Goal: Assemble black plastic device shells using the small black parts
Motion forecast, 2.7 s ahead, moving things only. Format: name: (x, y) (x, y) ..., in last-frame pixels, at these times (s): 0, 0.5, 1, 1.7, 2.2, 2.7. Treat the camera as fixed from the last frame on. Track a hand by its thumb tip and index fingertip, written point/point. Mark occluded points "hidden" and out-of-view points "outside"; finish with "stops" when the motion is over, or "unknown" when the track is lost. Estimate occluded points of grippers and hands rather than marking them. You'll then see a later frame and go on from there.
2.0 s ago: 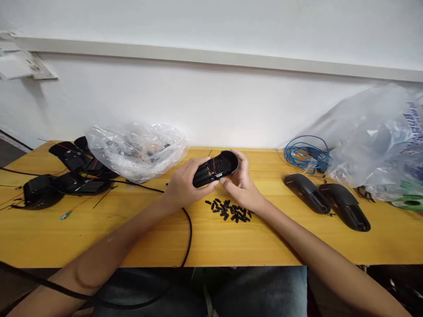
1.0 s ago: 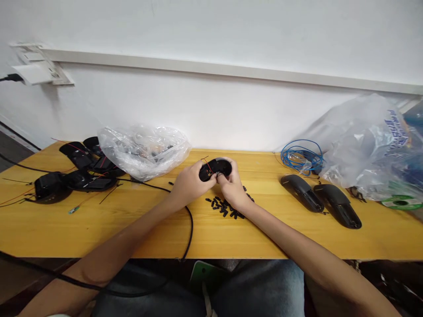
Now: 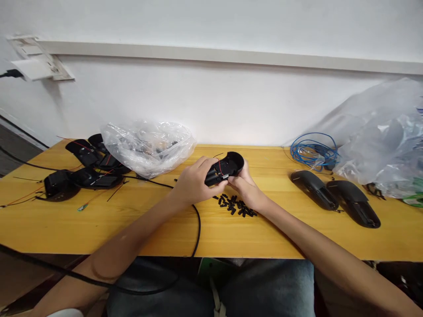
black plastic shell: (224, 168) (239, 159) (317, 168) (369, 180) (360, 183) (362, 183)
black plastic shell: (314, 189) (314, 189) (314, 189) (362, 184) (353, 182) (353, 184)
left hand: (221, 179)/(220, 164) (226, 188)/(232, 169) (220, 181)/(224, 174) (213, 171)/(213, 169) (215, 173)/(213, 173) (215, 173)/(212, 176)
right hand: (227, 178)/(225, 156) (241, 159)/(241, 143) (312, 170)/(321, 154) (345, 184)/(408, 168) (343, 192)/(385, 171) (344, 194)/(377, 173)

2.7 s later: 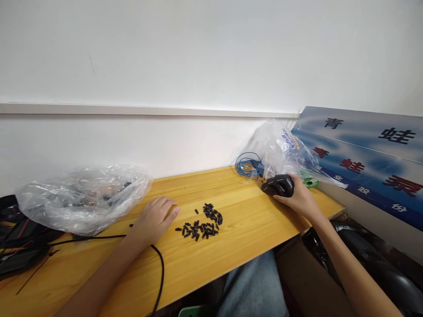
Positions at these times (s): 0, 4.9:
right hand: (274, 195)/(286, 175) (193, 252)/(187, 208)

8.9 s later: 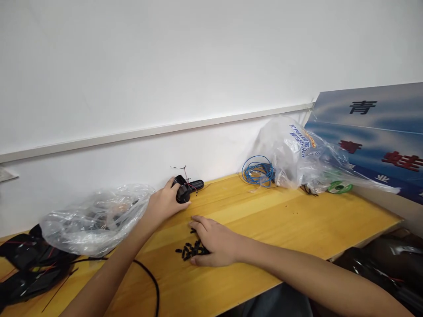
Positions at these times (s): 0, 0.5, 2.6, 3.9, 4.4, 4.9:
bunch of black wired shells: (186, 188) (183, 195) stops
left hand: (187, 201)/(180, 192) (180, 209)/(179, 193) unknown
right hand: (189, 269)/(188, 225) (189, 269)/(188, 227) (191, 288)/(186, 228) (191, 283)/(186, 231) (192, 280)/(186, 233) (193, 277)/(187, 231)

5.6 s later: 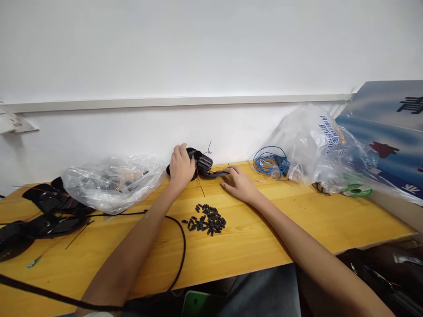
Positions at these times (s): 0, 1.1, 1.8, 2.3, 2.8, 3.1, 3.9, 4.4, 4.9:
bunch of black wired shells: (185, 164) (186, 174) (182, 175) (175, 175) stops
black plastic shell with red wire: (220, 174) (237, 159) (206, 167) (190, 177) (189, 183) (168, 176) (184, 186) (186, 189) (188, 192)
left hand: (191, 157)/(188, 145) (208, 198)/(195, 185) (194, 188)/(184, 170) (192, 192)/(184, 170) (191, 183)/(189, 180) (174, 175)/(174, 174) (187, 185)/(188, 187) (188, 189)/(191, 191) (193, 186)/(193, 194)
right hand: (224, 183)/(223, 172) (242, 166)/(246, 169) (211, 166)/(216, 165) (204, 187)/(202, 185) (198, 191)/(196, 198) (193, 205)/(195, 213) (197, 210)/(196, 214) (201, 188)/(202, 184) (203, 185)/(208, 186)

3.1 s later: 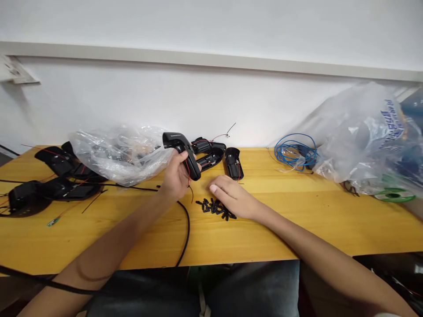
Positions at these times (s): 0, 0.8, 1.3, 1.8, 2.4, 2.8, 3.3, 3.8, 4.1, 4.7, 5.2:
black plastic shell with red wire: (184, 151) (200, 164) (201, 169) (203, 172) (205, 173) (206, 174) (208, 174) (211, 181) (214, 184) (227, 164) (220, 174)
left hand: (191, 151)/(190, 150) (205, 164)/(204, 167) (206, 168)/(207, 171) (211, 166)/(208, 174) (213, 169)/(207, 171) (211, 169)/(205, 169) (213, 171)/(207, 171) (218, 177)/(213, 174) (221, 181)/(217, 172) (211, 171)/(218, 160) (221, 189)/(223, 164)
right hand: (210, 186)/(210, 195) (210, 191)/(210, 195) (222, 169)/(221, 165) (224, 166)/(226, 168) (220, 172)/(220, 168) (217, 175)/(217, 172) (216, 176)/(218, 172) (217, 183)/(214, 171) (217, 188)/(214, 171) (228, 177)/(231, 157) (220, 189)/(228, 161)

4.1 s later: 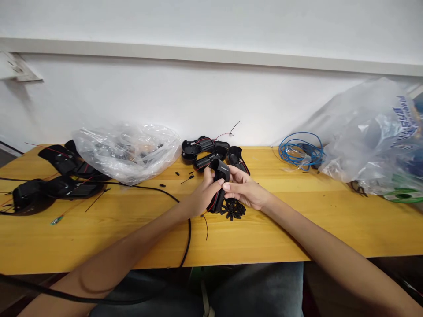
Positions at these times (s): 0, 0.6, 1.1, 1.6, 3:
black plastic shell with red wire: (218, 183) (232, 163) (225, 173) (223, 178) (226, 179)
left hand: (226, 180)/(221, 171) (216, 170)/(223, 159) (226, 189)/(227, 163) (221, 192)/(226, 168) (222, 196)/(228, 169)
right hand: (222, 187)/(218, 170) (234, 177)/(236, 156) (225, 188)/(232, 160) (229, 194)/(233, 164) (227, 196)/(237, 165)

